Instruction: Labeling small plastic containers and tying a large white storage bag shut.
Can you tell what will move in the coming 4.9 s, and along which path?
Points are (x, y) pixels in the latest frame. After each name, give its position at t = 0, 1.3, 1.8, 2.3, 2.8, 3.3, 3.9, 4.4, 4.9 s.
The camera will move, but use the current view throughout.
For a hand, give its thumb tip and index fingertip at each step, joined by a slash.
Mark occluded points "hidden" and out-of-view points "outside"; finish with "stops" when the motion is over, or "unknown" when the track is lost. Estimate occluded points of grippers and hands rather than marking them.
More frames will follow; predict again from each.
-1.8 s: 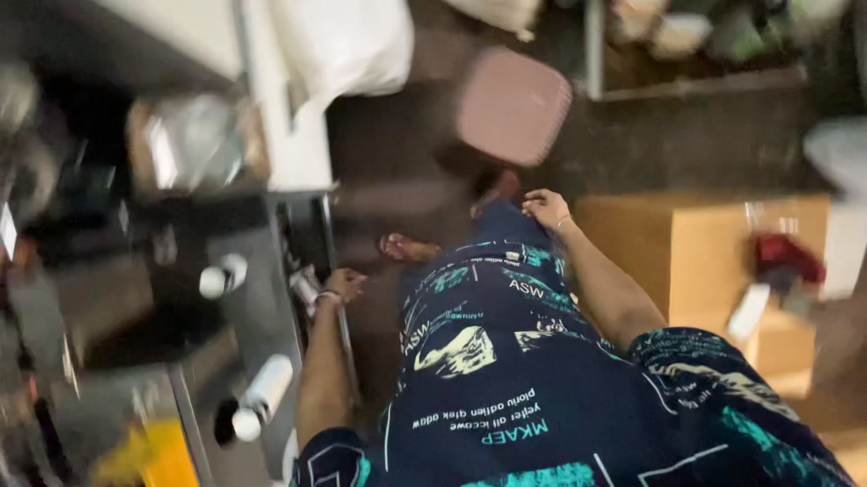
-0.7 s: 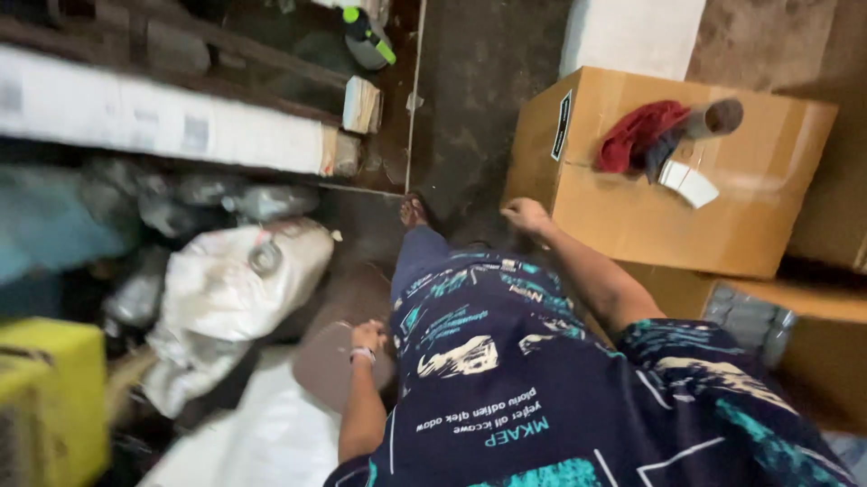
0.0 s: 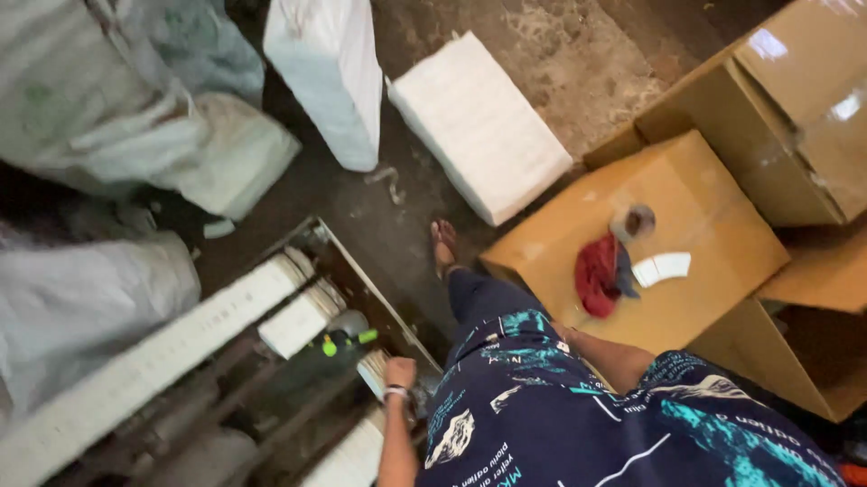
white sack with red string: (328, 74) (330, 5) outside outside outside outside outside (316, 36) (336, 79)
left hand: (413, 355)/(411, 360) (247, 45)/(241, 59) outside outside outside outside outside outside outside
right hand: (528, 304)/(531, 306) (302, 53)/(308, 51) (306, 17)/(300, 29) (335, 39)/(321, 41) (335, 30)/(321, 29) (328, 32)/(317, 24) (314, 34)/(310, 26) (306, 109)/(302, 107) (371, 160)/(364, 159)

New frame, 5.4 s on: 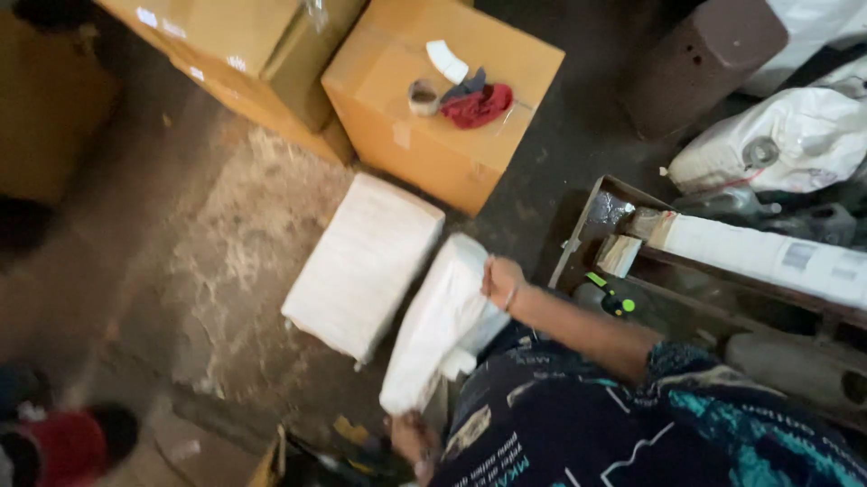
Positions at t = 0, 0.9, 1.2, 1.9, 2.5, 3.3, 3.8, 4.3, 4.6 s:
white sack with red string: (440, 325) (469, 248) (460, 241) (463, 241) (451, 244) (455, 243) (458, 250) (460, 256) (460, 258)
left hand: (386, 416)/(401, 420) (444, 302)/(457, 305) (433, 301)/(447, 298) (425, 323)/(432, 315) (449, 294)/(445, 291) (444, 313)/(439, 310) (442, 317)/(440, 313) stops
right hand: (488, 259)/(489, 268) (503, 184)/(503, 183) (491, 174)/(497, 184) (487, 169)/(491, 173) (460, 275)/(461, 278) (450, 301)/(451, 305) stops

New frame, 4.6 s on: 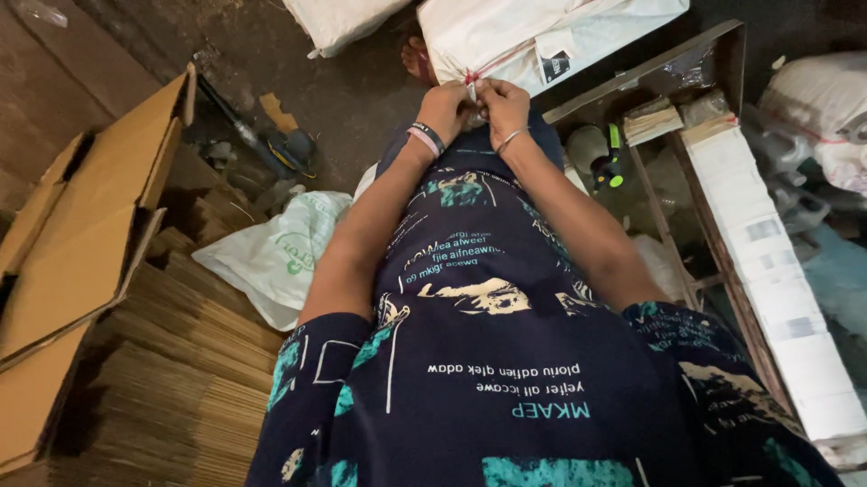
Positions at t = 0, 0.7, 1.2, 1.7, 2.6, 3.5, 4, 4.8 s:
white sack with red string: (545, 37) (543, 40) (548, 37) (553, 36) (566, 18) (561, 14) (565, 9) outside
left hand: (468, 108)/(470, 103) (466, 110)/(467, 103) (468, 80)/(462, 78) (477, 82)/(474, 78) (478, 82)/(470, 74) (479, 85)/(473, 75) (470, 95)/(466, 88) (480, 74)/(473, 77)
right hand: (478, 81)/(475, 85) (479, 80)/(493, 78) (482, 83)/(495, 81) (488, 86)/(497, 78) (486, 78)/(487, 75) (485, 84)/(493, 68) (486, 77)/(478, 56) (519, 80)/(512, 73)

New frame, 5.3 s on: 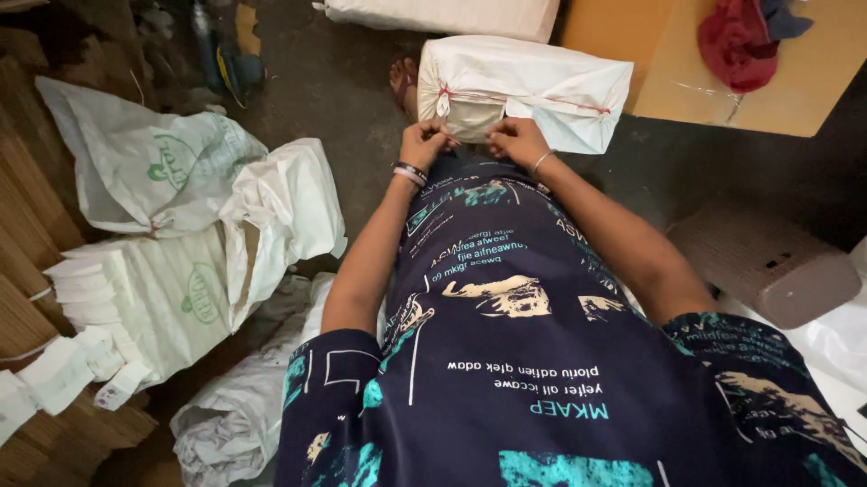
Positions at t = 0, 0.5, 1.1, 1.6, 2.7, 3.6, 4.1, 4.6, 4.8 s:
white sack with red string: (523, 92) (515, 95) (510, 88) (506, 86) (505, 100) (496, 109) (492, 113) stops
left hand: (445, 133)/(448, 131) (422, 136)/(430, 124) (423, 105)/(424, 95) (415, 105)/(421, 100) (431, 110)/(427, 103) (427, 107)/(425, 98) stops
right hand: (490, 135)/(486, 134) (448, 103)/(445, 107) (444, 104)/(444, 101) (439, 106)/(436, 110) (437, 105)/(437, 109) (437, 103)/(435, 104) (443, 106)/(441, 106) (427, 109)/(428, 101) (423, 108)/(423, 100)

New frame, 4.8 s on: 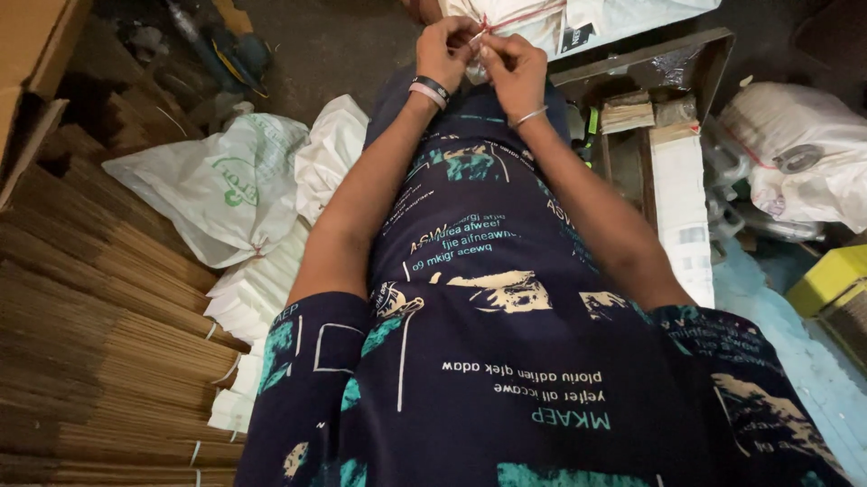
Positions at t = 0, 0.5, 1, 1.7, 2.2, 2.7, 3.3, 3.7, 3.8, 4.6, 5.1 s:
white sack with red string: (572, 22) (573, 17) (578, 18) (585, 3) (584, 6) (582, 6) (585, 2) (592, 9) (592, 11) (580, 27) (582, 27)
left hand: (474, 42)/(474, 25) (489, 35)/(475, 31) (479, 39)/(475, 31) (472, 40)/(470, 30) (475, 34)/(473, 25) (478, 44)/(475, 34) (481, 42)/(473, 33) (485, 46)/(481, 24) (495, 46)/(491, 22) (482, 38)/(475, 29) (493, 32)/(478, 29)
right hand: (483, 51)/(480, 39) (491, 58)/(487, 51) (505, 25)/(499, 13) (506, 27)/(508, 28) (509, 58)/(515, 46) (511, 63)/(515, 55) (526, 64)/(522, 60) (515, 32)/(519, 23) (513, 28)/(517, 19) (494, 32)/(497, 22) (498, 32)/(498, 20)

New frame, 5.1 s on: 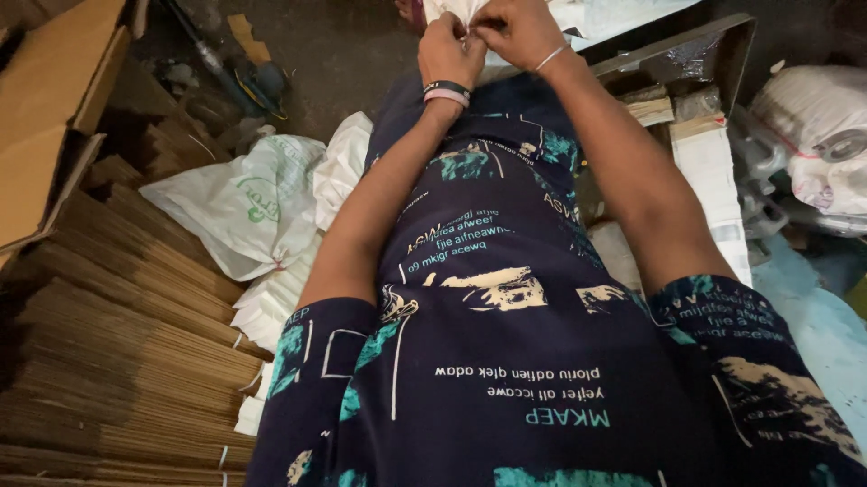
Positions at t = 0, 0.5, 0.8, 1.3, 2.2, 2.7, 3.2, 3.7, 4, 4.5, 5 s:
white sack with red string: (561, 19) (561, 12) (564, 7) (566, 2) outside outside outside outside outside outside outside
left hand: (475, 32)/(460, 30) (471, 23)/(459, 19) (462, 35)/(460, 28) (463, 31)/(460, 21) (462, 13)/(457, 0) (472, 27)/(470, 18) (475, 34)/(493, 7) (469, 19)/outside (476, 18)/outside (390, 18)/(386, 9) (386, 51)/(380, 47)
right hand: (477, 31)/(477, 20) (492, 47)/(492, 37) (478, 39)/(481, 30) (473, 38)/(476, 31) (472, 36)/(470, 22) (473, 31)/(486, 24) (491, 29)/(507, 14) (472, 19)/(478, 12) (489, 1)/outside (481, 12)/(484, 6) (480, 26)/(471, 2)

